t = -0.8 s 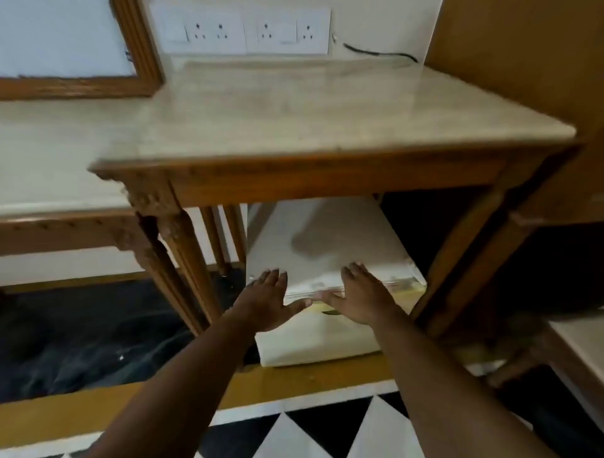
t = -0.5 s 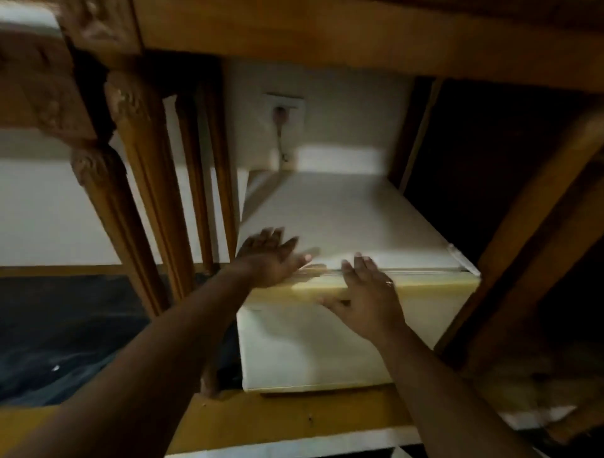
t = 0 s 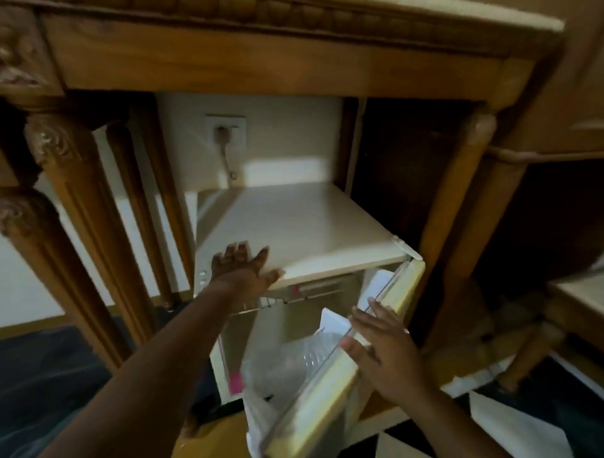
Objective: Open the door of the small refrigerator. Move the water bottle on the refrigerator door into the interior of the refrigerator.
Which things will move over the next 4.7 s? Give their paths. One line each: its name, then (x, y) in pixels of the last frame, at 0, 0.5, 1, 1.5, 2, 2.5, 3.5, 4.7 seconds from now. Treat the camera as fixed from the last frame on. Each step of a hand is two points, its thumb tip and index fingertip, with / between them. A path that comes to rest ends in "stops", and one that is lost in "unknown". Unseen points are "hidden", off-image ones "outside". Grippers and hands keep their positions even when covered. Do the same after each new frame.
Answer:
small refrigerator door: (340, 378) (480, 427) (507, 401) stops
clear water bottle with pink cap: (297, 364) (297, 364) (556, 432) (542, 382) (432, 350) (404, 366) stops
clear water bottle with pink cap: hidden outside outside outside outside (473, 454) (471, 428) (447, 401)
left hand: (280, 272)/(266, 246) (358, 272)/(345, 241) (355, 273)/(344, 240) (357, 276)/(344, 241) (359, 274)/(343, 240) (359, 283)/(343, 240) (360, 289)/(344, 240) (335, 255)/(320, 239)
right hand: (345, 338)/(346, 310) (493, 370)/(534, 336) (530, 452)/(583, 423) (553, 391)/(543, 341) (425, 354)/(423, 324) (403, 368)/(397, 341) outside/(493, 430) (456, 411)/(444, 362)

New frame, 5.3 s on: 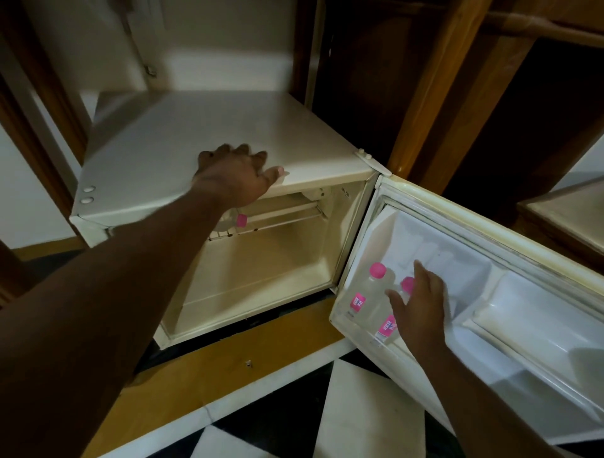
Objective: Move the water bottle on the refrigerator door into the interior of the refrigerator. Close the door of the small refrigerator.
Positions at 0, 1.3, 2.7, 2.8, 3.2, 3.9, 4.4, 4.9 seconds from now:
small refrigerator door: (477, 312) (477, 312) (477, 312) (477, 312) (477, 312) (496, 325) (373, 357) (247, 274)
clear water bottle with pink cap: (225, 222) (225, 222) (417, 329) (420, 332) (426, 333) (429, 340) hidden hidden
left hand: (281, 168)/(260, 155) (234, 168)/(213, 145) (284, 163)/(261, 149) (285, 163)/(261, 148) (290, 169)/(262, 146) (287, 166)/(261, 146) (238, 174)/(187, 154) (180, 178)/(133, 157)
right hand: (388, 292)/(414, 270) (236, 228)/(249, 227) (415, 300)/(406, 294) (417, 304)/(412, 295) (438, 314)/(436, 310) (478, 258)/(520, 230) (392, 278)/(395, 248) (257, 200)/(262, 173)

